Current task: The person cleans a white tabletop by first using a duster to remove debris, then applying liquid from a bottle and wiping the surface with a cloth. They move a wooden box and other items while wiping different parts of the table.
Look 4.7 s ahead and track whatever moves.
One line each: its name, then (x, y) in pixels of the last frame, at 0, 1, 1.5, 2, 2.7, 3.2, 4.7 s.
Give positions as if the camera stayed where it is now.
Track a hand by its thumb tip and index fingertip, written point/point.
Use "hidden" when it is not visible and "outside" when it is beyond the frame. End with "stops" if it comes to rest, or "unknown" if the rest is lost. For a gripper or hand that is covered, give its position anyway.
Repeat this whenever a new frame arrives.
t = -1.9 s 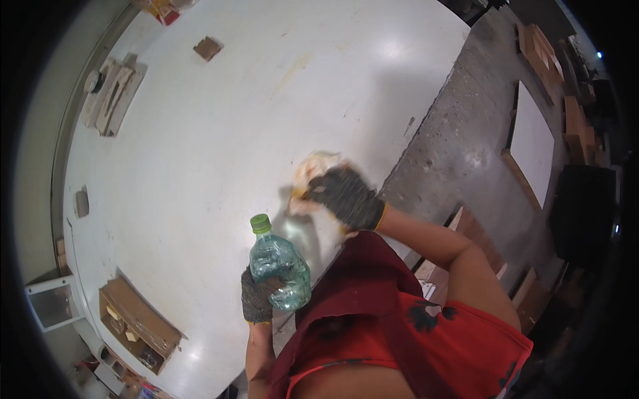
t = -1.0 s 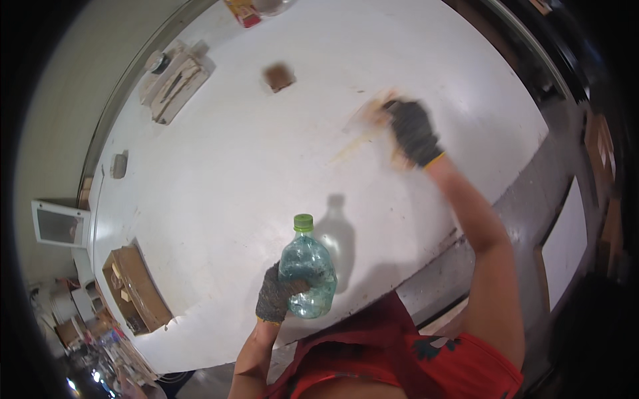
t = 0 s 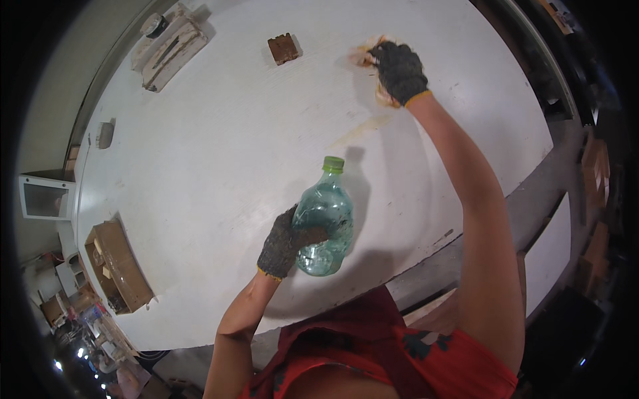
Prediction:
green plastic bottle: (324, 221) (338, 195) (321, 225) (294, 247) (286, 252) (281, 263) (265, 275)
stained cloth rag: (379, 68) (379, 86) (381, 71) (381, 81) (384, 90) (376, 44) (343, 184)
left hand: (327, 235)/(321, 212) (340, 196)/(341, 193) (324, 237)/(321, 217) (296, 260)/(293, 241) (289, 263)/(285, 246) (287, 276)/(278, 257) (272, 290)/(264, 265)
right hand: (378, 61)/(373, 54) (381, 81)/(372, 75) (383, 64)/(376, 57) (380, 76)/(375, 68) (384, 84)/(381, 74) (370, 31)/(376, 27) (355, 200)/(341, 193)

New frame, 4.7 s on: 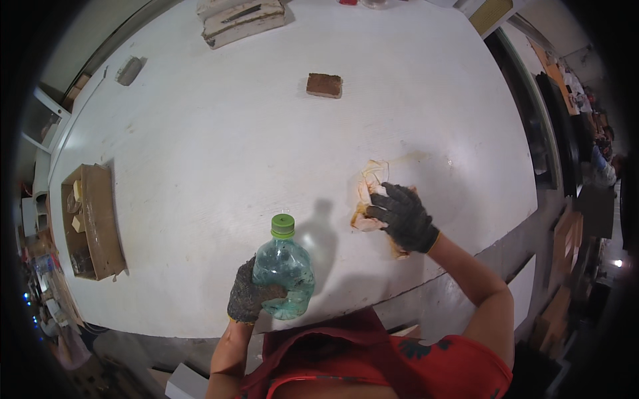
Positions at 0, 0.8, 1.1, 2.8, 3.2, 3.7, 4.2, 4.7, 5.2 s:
green plastic bottle: (284, 272) (281, 281) (272, 295) (185, 358) (188, 358) (193, 364) (198, 363) (200, 358) (200, 355)
stained cloth rag: (375, 202) (379, 244) (495, 219) (165, 315) (375, 256) (144, 290) (172, 275) (160, 277) (158, 270)
left hand: (290, 289)/(282, 261) (281, 286)/(273, 276) (262, 295)/(263, 293) (188, 369)/(178, 349) (191, 369)/(186, 348) (196, 374)/(190, 356) (201, 370)/(194, 355) (204, 366)/(194, 347) (205, 365)/(195, 347)
right hand: (382, 220)/(372, 211) (383, 256)/(378, 238) (495, 215)/(499, 208) (178, 326)/(169, 320) (369, 253)/(377, 236) (146, 291)/(136, 290) (176, 277)/(166, 273) (162, 279)/(155, 278) (157, 270)/(152, 269)

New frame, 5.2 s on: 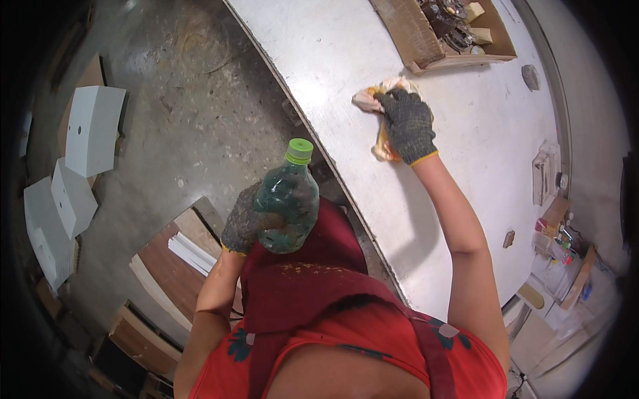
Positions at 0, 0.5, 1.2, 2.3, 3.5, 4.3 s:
green plastic bottle: (289, 202) (288, 203) (333, 176) (328, 180) (314, 187) (321, 190)
stained cloth rag: (386, 112) (385, 99) (411, 143) (376, 91) (386, 103) (380, 89)
left hand: (286, 221)/(286, 184) (287, 220)/(286, 188) (330, 178)/(327, 166) (321, 192)/(318, 170) (316, 200)/(310, 172) (321, 204)/(317, 175)
right hand: (387, 111)/(382, 98) (386, 99)/(379, 87) (408, 150)/(408, 134) (369, 91)/(371, 83) (380, 96)/(381, 89) (374, 79)/(373, 68)

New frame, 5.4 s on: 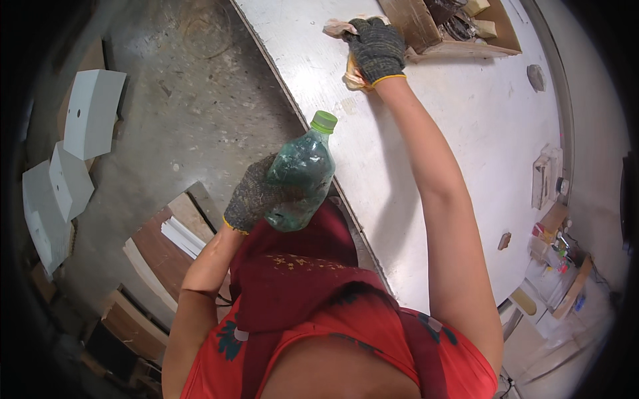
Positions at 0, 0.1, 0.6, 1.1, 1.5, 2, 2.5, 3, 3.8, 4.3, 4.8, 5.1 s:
green plastic bottle: (301, 178) (303, 177) (334, 175) (340, 170) (306, 163) (285, 165) (262, 164) (253, 166) (250, 124) (212, 106) (208, 66) (251, 47)
stained cloth rag: (356, 47) (362, 52) (433, 177) (431, 171) (360, 54) (346, 127) (304, 18) (333, 67) (315, 32) outside (244, 7) (383, 102)
left hand: (300, 191)/(296, 163) (301, 189)/(298, 162) (332, 179)/(331, 168) (342, 172)/(339, 165) (301, 176)/(297, 152) (287, 176)/(287, 153) (268, 182)/(262, 153) (258, 186)/(254, 151) (249, 145)/(251, 113) (212, 124)/(215, 99) (213, 103)/(221, 75) (248, 84)/(263, 64)
right hand: (351, 34)/(354, 30) (355, 46)/(355, 41) (427, 177)/(437, 166) (421, 180)/(433, 163) (351, 55)/(351, 39) (342, 150)/(335, 131) (293, 14)/(296, 0) (329, 72)/(327, 53) (311, 42)/(307, 26) outside (246, 19)/(234, 12) (385, 107)/(394, 96)

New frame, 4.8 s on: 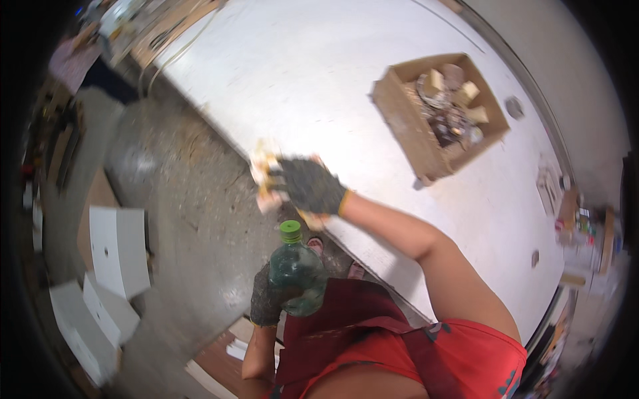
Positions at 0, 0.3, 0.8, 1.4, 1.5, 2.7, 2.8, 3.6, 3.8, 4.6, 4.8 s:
green plastic bottle: (298, 273) (335, 261) (399, 233) (445, 247) stops
stained cloth rag: (280, 182) (418, 227) (485, 166) (502, 256) (503, 253) (479, 112) (477, 112) (482, 102) (462, 97) (489, 140) (462, 141)
open cardboard box of supplies: (439, 115) (439, 115) (439, 115) (439, 115) (439, 115) (415, 104) (414, 104) (409, 104) (407, 104) (404, 113) (409, 109)
left hand: (301, 288)/(291, 257) (332, 273)/(331, 247) (386, 249)/(370, 211) (356, 174)/(349, 155) (351, 147)/(350, 143) (349, 112)/(348, 111) (349, 113)/(348, 113) (349, 136)/(341, 120) (341, 122)/(339, 118) (352, 146)/(350, 124) (362, 132)/(348, 117)
right hand: (287, 194)/(272, 189) (422, 230)/(425, 217) (475, 160)/(478, 158) (502, 251)/(509, 248) (503, 248)/(508, 244) (481, 108)/(479, 103) (480, 111)/(477, 105) (486, 95)/(484, 95) (460, 89)/(456, 84) (493, 136)/(493, 130) (465, 138)/(463, 129)

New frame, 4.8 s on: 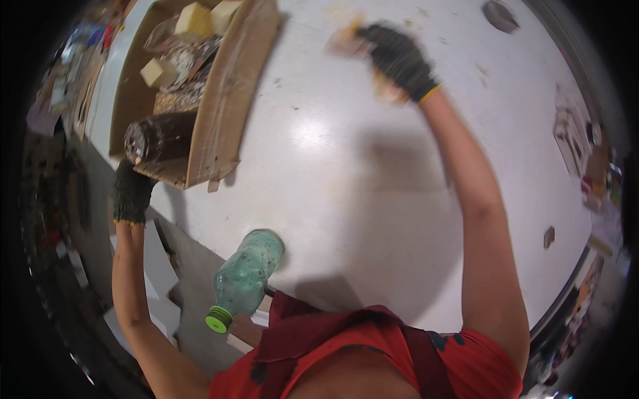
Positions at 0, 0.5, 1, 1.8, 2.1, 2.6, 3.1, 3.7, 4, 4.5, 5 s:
green plastic bottle: (246, 276) (246, 276) (246, 276) (246, 276) (246, 276) (246, 276) (220, 268) (261, 289) (388, 222) (436, 141) (410, 118)
stained cloth rag: (367, 55) (486, 155) outside (431, 45) (342, 24) (476, 234) (395, 201) (433, 245) (483, 180) (497, 122) (493, 118)
open cardboard box of supplies: (192, 90) (198, 71) (197, 74) (196, 74) (195, 69) stops
left hand: (150, 163)/(148, 146) (157, 156)/(151, 135) (161, 155)/(152, 134) (159, 154)/(150, 129) (161, 219)/(158, 200) (243, 272)/(211, 237) (240, 244)/(206, 228) (277, 268)/(267, 239) (386, 216)/(384, 187) (428, 130)/(425, 128) (404, 113)/(403, 110)
right hand: (373, 49)/(362, 35) (500, 147)/(500, 133) outside (429, 44)/(422, 26) (344, 24)/(338, 16) (487, 235)/(492, 220) (387, 208)/(399, 189) (426, 246)/(439, 234) (482, 182)/(494, 171) (498, 123)/(507, 110) (487, 118)/(497, 102)

